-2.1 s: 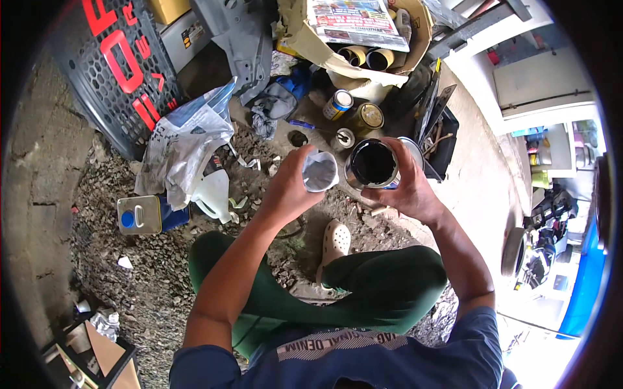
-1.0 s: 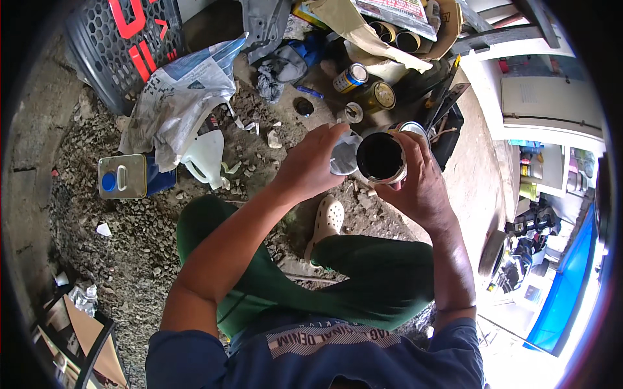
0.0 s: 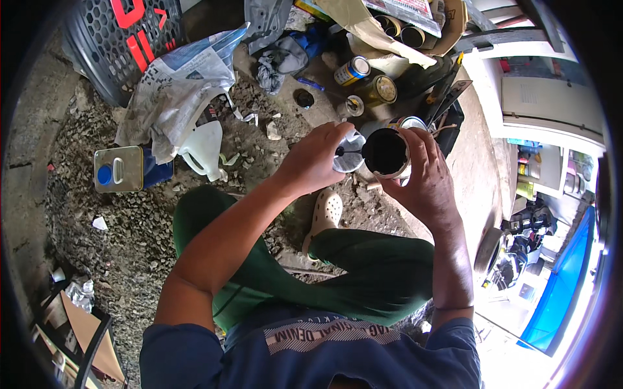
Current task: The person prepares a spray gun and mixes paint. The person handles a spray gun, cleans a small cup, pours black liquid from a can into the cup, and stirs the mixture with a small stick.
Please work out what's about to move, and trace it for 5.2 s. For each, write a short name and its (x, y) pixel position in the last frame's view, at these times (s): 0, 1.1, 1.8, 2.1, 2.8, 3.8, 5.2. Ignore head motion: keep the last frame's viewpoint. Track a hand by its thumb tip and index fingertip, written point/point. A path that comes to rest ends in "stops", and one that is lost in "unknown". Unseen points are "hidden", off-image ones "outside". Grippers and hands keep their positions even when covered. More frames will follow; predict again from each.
small open can of black paint: (387, 154) (398, 152) (402, 153) (405, 155) (406, 157) (409, 156) (415, 159)
right hand: (387, 175)/(404, 129) (394, 174)/(414, 128) (399, 176)/(419, 129) (402, 178)/(422, 131) (405, 184)/(425, 133) (407, 180)/(428, 132) (413, 183)/(433, 135)

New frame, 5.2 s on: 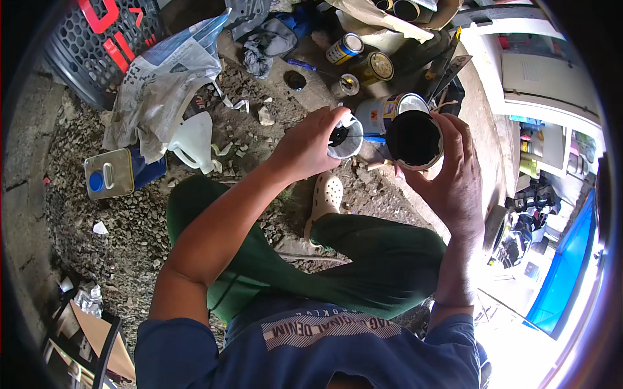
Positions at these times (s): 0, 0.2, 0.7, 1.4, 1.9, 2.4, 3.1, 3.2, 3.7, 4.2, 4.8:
right hand: (413, 165)/(433, 113) (411, 163)/(434, 112) (412, 162)/(434, 112) (416, 164)/(437, 113) (417, 165)/(437, 114) (420, 153)/(434, 114) (424, 143)/(430, 118) (419, 157)/(431, 115) (424, 162)/(437, 119) (424, 165)/(437, 118) (429, 168)/(444, 123)

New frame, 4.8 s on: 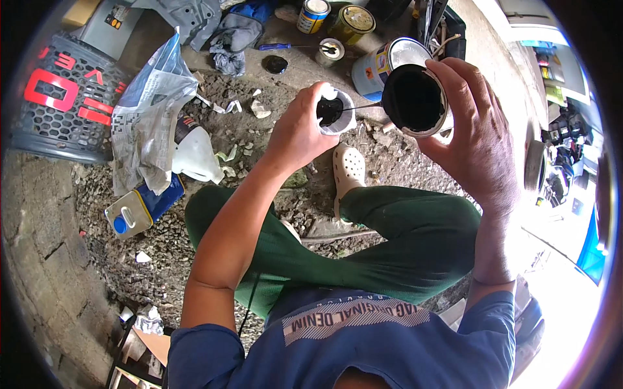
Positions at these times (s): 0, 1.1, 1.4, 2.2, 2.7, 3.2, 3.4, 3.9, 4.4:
small open can of black paint: (416, 100) (415, 102) (414, 103) (413, 107) (397, 103) (374, 104) (374, 103) (372, 101) (368, 108)
spray gun with metal paint cup: (334, 112) (336, 115) (337, 115) (338, 116) (338, 116) (333, 114) (333, 114) (328, 114) (312, 116)
white paint strainer cloth: (334, 111) (336, 114) (337, 114) (338, 115) (338, 115) (333, 113) (333, 113) (327, 113) (312, 115)
left hand: (335, 131)/(327, 86) (335, 132)/(328, 88) (335, 133)/(328, 87) (336, 134)/(329, 88) (336, 136)/(330, 87) (333, 135)/(325, 86) (332, 136)/(323, 87) (330, 136)/(321, 85) (319, 135)/(303, 88)

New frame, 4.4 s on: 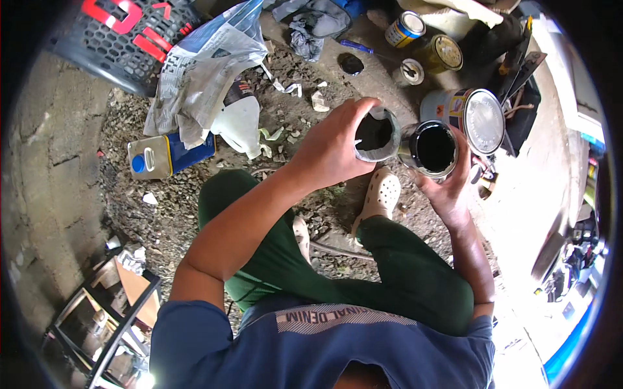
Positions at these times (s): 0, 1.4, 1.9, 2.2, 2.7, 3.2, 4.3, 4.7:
small open can of black paint: (431, 149) (410, 106) stops
spray gun with metal paint cup: (376, 134) (360, 123) (358, 111) (360, 112) (357, 115) (358, 119) (355, 110) (355, 111)
white paint strainer cloth: (376, 133) (361, 121) (359, 109) (362, 111) (359, 113) (360, 117) (358, 108) (357, 109)
left hand: (374, 156)/(378, 103) (361, 142)/(360, 87) (360, 130)/(356, 79) (362, 132)/(359, 80) (359, 135)/(354, 82) (361, 139)/(355, 86) (360, 129)/(353, 78) (361, 130)/(353, 78)
right hand: (414, 171)/(447, 128) (442, 175)/(439, 145) (360, 296)/(355, 283) (369, 297)/(364, 284) (373, 312)/(365, 297) (374, 307)/(366, 291) (380, 312)/(374, 297) (380, 310)/(375, 295)

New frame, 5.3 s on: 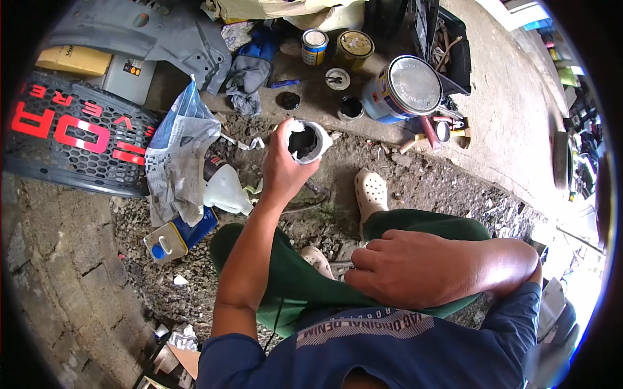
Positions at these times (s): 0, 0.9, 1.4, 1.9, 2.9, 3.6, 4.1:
spray gun with metal paint cup: (305, 143) (317, 157) (316, 160) (327, 146) (334, 164) (329, 167) (302, 167)
white paint strainer cloth: (306, 141) (318, 156) (317, 158) (327, 145) (332, 166) (327, 169) (305, 166)
left hand: (314, 156)/(288, 119) (326, 173)/(302, 132) (325, 174)/(304, 133) (336, 160)/(318, 122) (341, 182)/(323, 140) (335, 184)/(312, 144) (320, 179)/(286, 146)
right hand: (377, 289)/(366, 279) (347, 147)/(341, 135) (338, 155)/(331, 142) (345, 142)/(342, 136) (366, 190)/(356, 182) (358, 193)/(347, 185) (340, 194)/(333, 188)

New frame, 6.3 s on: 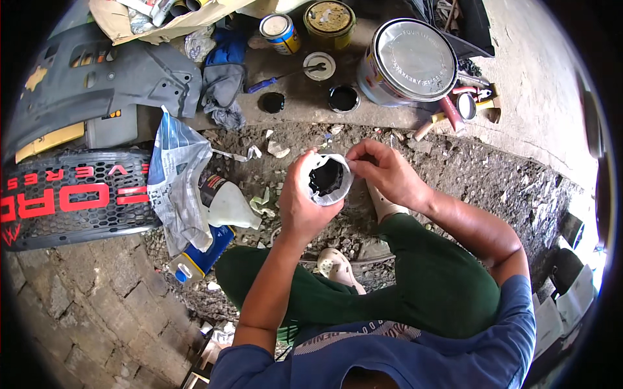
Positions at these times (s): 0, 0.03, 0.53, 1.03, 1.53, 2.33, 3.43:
spray gun with metal paint cup: (326, 179) (326, 179) (325, 149) (320, 141) (307, 130) (317, 208) (307, 200)
white paint strainer cloth: (326, 179) (326, 179) (325, 146) (320, 137) (307, 125) (318, 216) (307, 207)
left hand: (340, 191)/(308, 151) (340, 191)/(308, 152) (338, 162)/(316, 122) (334, 156)/(311, 119) (320, 142)/(295, 110) (331, 218)/(295, 189) (329, 210)/(284, 180)
right hand: (350, 168)/(348, 162) (351, 168)/(349, 163) (346, 139)/(344, 138) (339, 130)/(336, 129) (324, 120)/(324, 116) (349, 209)/(345, 200) (335, 218)/(336, 204)

